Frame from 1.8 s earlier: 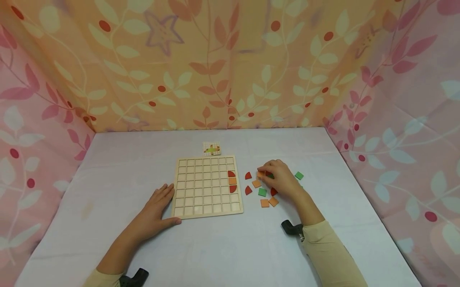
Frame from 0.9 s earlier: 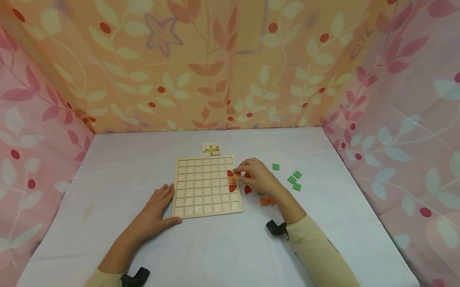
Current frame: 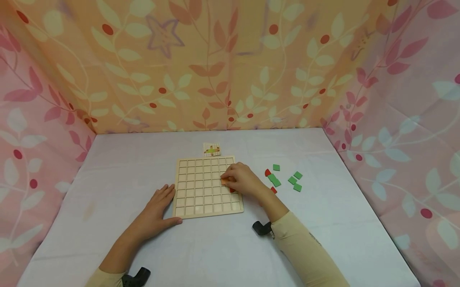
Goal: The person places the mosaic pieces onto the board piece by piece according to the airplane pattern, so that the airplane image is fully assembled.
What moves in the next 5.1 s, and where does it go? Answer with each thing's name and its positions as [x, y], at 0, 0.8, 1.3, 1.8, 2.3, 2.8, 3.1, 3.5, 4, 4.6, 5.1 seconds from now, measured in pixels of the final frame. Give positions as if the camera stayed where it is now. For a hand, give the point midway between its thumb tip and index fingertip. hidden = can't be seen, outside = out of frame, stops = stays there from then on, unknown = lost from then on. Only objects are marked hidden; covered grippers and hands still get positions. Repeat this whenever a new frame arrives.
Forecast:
orange square tile: [273, 201] [273, 201] [273, 201] [273, 201] [273, 201] [273, 201] [273, 201] [273, 201] [274, 201] [275, 195] [271, 185]
right hand: [221, 182] [220, 183] [230, 178] [255, 180] [269, 191] [272, 197] [272, 201] [272, 203] [274, 205] [275, 197] [271, 189]

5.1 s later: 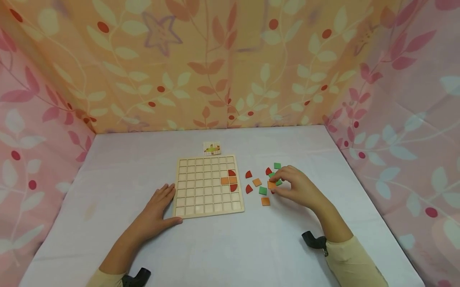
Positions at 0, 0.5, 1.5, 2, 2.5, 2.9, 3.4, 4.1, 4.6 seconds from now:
orange square tile: [272, 185] [253, 178] [231, 183] [226, 187] stops
right hand: [271, 188] [251, 181] [227, 184] [223, 188] [223, 190] [223, 191] [223, 190] [227, 183] [252, 172]

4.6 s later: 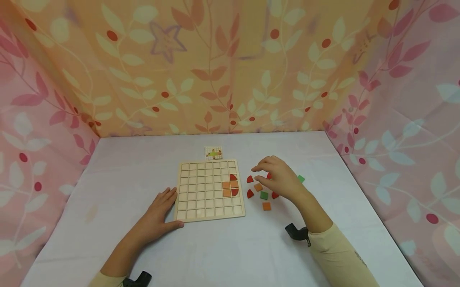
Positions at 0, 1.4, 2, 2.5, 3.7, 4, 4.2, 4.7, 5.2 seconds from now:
green square tile: [300, 191] [300, 191] [300, 191] [300, 191] [301, 188] [303, 184] [301, 181] [293, 173] [273, 170]
right hand: [253, 176] [303, 186] [302, 193] [301, 192] [302, 189] [304, 185] [302, 184] [294, 175] [272, 172]

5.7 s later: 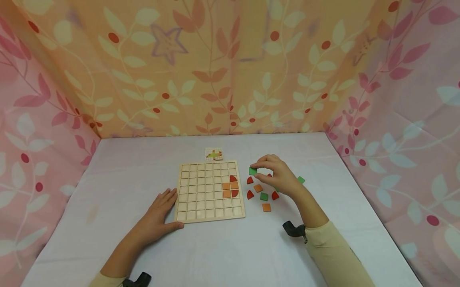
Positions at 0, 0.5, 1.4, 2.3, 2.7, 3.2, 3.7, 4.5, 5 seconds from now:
green square tile: [253, 171] [238, 176] [220, 184] stops
right hand: [253, 173] [236, 177] [217, 185] [215, 187] [214, 188] [222, 182] [251, 175] [289, 174] [293, 182]

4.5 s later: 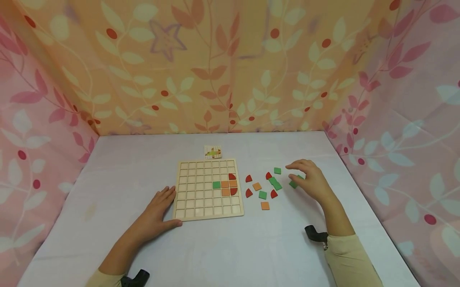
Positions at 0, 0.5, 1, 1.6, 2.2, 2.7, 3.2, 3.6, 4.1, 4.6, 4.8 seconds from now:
green square tile: [293, 184] [293, 184] [293, 184] [294, 185] [292, 184] [283, 180] [272, 177] [259, 174] [243, 175] [229, 181] [223, 184]
right hand: [288, 173] [291, 181] [293, 185] [293, 186] [291, 185] [282, 181] [270, 178] [256, 176] [240, 176] [225, 183] [220, 186]

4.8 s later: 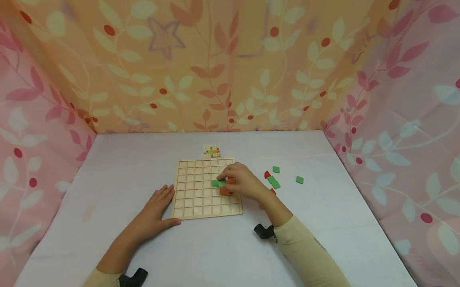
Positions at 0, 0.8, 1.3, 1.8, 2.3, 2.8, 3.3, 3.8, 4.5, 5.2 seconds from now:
green square tile: [221, 183] [215, 188] stops
right hand: [219, 185] [211, 191] [210, 194] [209, 194] [217, 187] [238, 179] [264, 174] [288, 173] [300, 178] [301, 181]

